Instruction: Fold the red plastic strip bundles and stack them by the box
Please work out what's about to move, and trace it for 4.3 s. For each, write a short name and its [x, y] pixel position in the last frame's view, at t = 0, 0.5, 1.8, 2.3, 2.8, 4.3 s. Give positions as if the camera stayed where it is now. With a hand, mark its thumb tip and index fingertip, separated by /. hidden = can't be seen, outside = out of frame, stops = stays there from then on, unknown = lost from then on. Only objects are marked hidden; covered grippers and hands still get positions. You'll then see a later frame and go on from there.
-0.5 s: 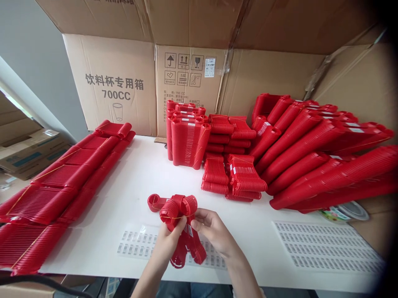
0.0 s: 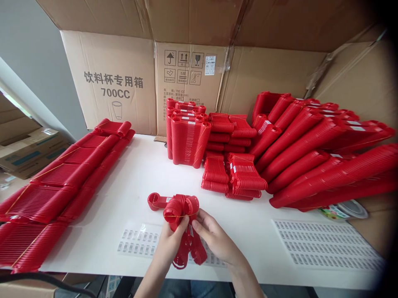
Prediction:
red plastic strip bundle with rubber band: [183, 223] [183, 222] [200, 217] [201, 219] [205, 226] [204, 216]
left hand: [188, 212]/[186, 213] [189, 210]/[185, 216] [197, 220]/[195, 214] [186, 219]/[188, 221] [197, 230]/[200, 222] [198, 206]/[198, 195]
right hand: [192, 217]/[183, 209] [189, 222]/[185, 216] [194, 219]/[191, 211] [199, 222]/[195, 215] [200, 226]/[194, 222] [199, 200]/[196, 193]

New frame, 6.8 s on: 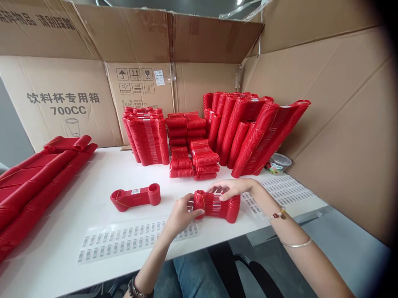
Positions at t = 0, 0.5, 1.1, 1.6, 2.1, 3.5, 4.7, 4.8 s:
left hand: [203, 211]/[202, 199] [204, 214]/[203, 205] [205, 211]/[203, 204] [207, 214]/[203, 203] [206, 210]/[202, 203] [187, 214]/[189, 200] [212, 199]/[214, 197] [211, 202]/[212, 192]
right hand: [217, 202]/[207, 195] [204, 217]/[208, 202] [203, 213]/[203, 202] [204, 214]/[203, 203] [204, 208]/[201, 200] [229, 189]/[222, 184] [233, 205]/[230, 190] [230, 212]/[229, 193]

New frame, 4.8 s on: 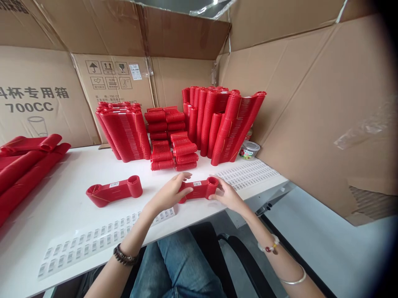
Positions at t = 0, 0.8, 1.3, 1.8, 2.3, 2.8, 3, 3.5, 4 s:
left hand: [190, 187]/[191, 179] [181, 201]/[175, 199] [181, 202]/[176, 198] [181, 202]/[176, 199] [181, 204]/[177, 198] stops
right hand: [208, 194]/[207, 178] [210, 198]/[209, 192] [209, 199]/[207, 186] [206, 197]/[206, 187] [206, 197]/[205, 187] [206, 197]/[205, 189] stops

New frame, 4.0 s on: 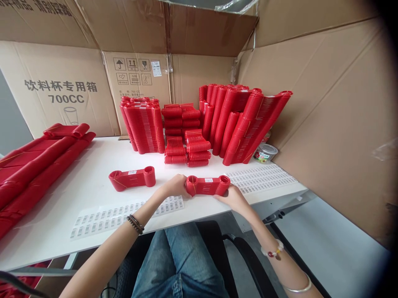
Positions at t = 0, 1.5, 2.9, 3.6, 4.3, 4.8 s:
red plastic strip bundle with rubber band: [208, 185] [207, 184] [132, 161] [135, 163] stops
left hand: [190, 197]/[187, 190] [189, 197]/[186, 189] [112, 176]/[113, 174] [118, 177]/[119, 173] [116, 179]/[119, 174] [119, 178]/[121, 172]
right hand: [216, 195]/[215, 188] [219, 197]/[220, 191] [148, 173]/[148, 167] stops

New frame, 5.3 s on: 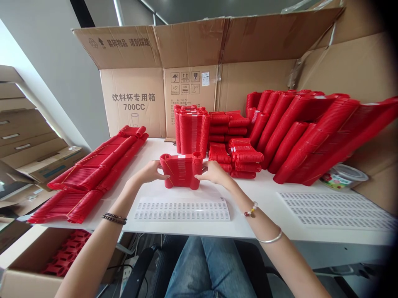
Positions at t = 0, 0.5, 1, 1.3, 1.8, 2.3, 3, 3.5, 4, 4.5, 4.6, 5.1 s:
left hand: [168, 176]/[170, 172] [168, 176]/[170, 172] [166, 168]/[169, 156] [167, 150]/[173, 152] [168, 156]/[170, 150] [174, 176]/[172, 173] [172, 176]/[170, 175] [171, 177]/[167, 176] [172, 176]/[172, 172] stops
right hand: [196, 178]/[194, 172] [199, 170]/[196, 159] [197, 164]/[193, 152] [198, 163]/[193, 152] [197, 163]/[192, 151] [194, 171]/[195, 157] [193, 177]/[194, 171] stops

